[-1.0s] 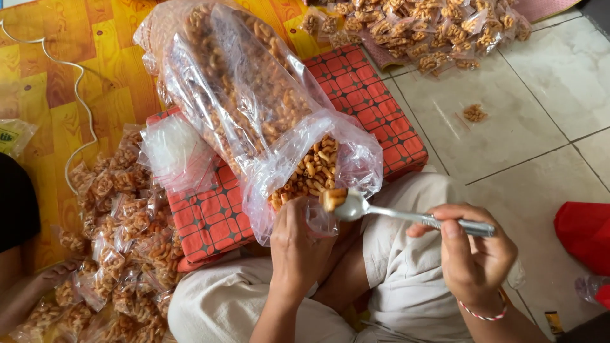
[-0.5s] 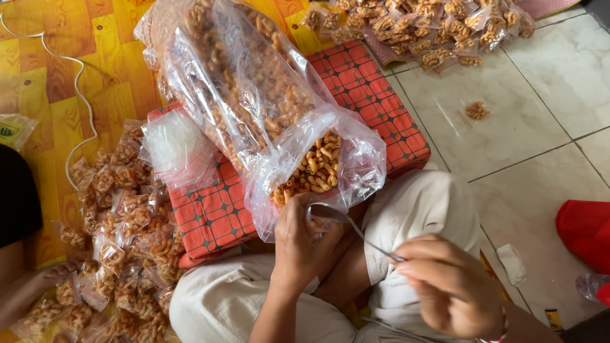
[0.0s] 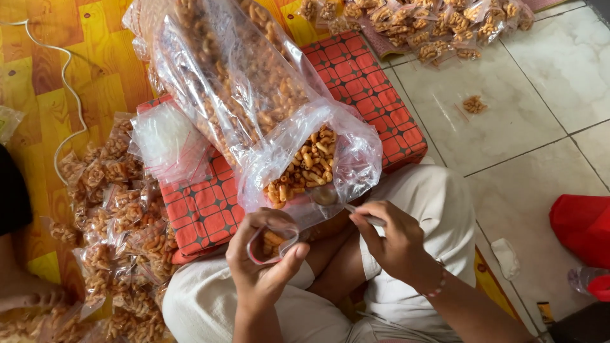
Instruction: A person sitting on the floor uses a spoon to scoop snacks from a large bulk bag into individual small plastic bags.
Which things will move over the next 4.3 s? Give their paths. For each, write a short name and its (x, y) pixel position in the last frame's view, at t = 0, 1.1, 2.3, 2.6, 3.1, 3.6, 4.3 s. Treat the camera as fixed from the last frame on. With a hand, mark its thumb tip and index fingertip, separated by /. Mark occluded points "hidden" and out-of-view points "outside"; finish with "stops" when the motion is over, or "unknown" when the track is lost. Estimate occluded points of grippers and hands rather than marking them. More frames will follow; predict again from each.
metal spoon: (351, 209) (411, 198) (347, 203) (352, 198) (349, 194) (357, 189) (349, 225)
small clear zip bag: (273, 242) (316, 207) (293, 217) (285, 219) (296, 210) (292, 210) (321, 208)
left hand: (305, 247)/(284, 226) (353, 218)/(318, 187) (326, 223)/(303, 193) (307, 219)/(290, 193) (306, 221)/(296, 186) (324, 210)/(297, 176) (343, 202)/(319, 181)
right hand: (353, 217)/(360, 209) (460, 205)/(447, 197) (351, 211)/(356, 203) (368, 209)/(366, 201) (367, 206)/(363, 198) (385, 193)/(380, 188) (374, 250)/(367, 241)

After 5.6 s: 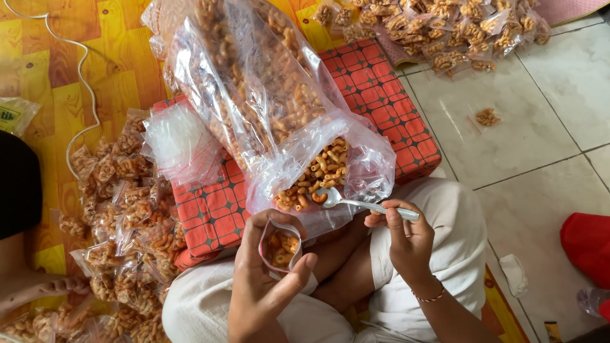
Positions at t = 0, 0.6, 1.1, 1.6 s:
metal spoon: (365, 205) (401, 225) (397, 250) (366, 249)
small clear zip bag: (280, 248) (324, 216) (323, 212) (328, 209)
left hand: (311, 262)/(288, 221) (347, 216)/(312, 188) (342, 217)/(318, 191) (345, 218)/(322, 191)
right hand: (389, 214)/(384, 205) (438, 241)/(433, 230) (426, 276)/(426, 269) (395, 283)/(388, 271)

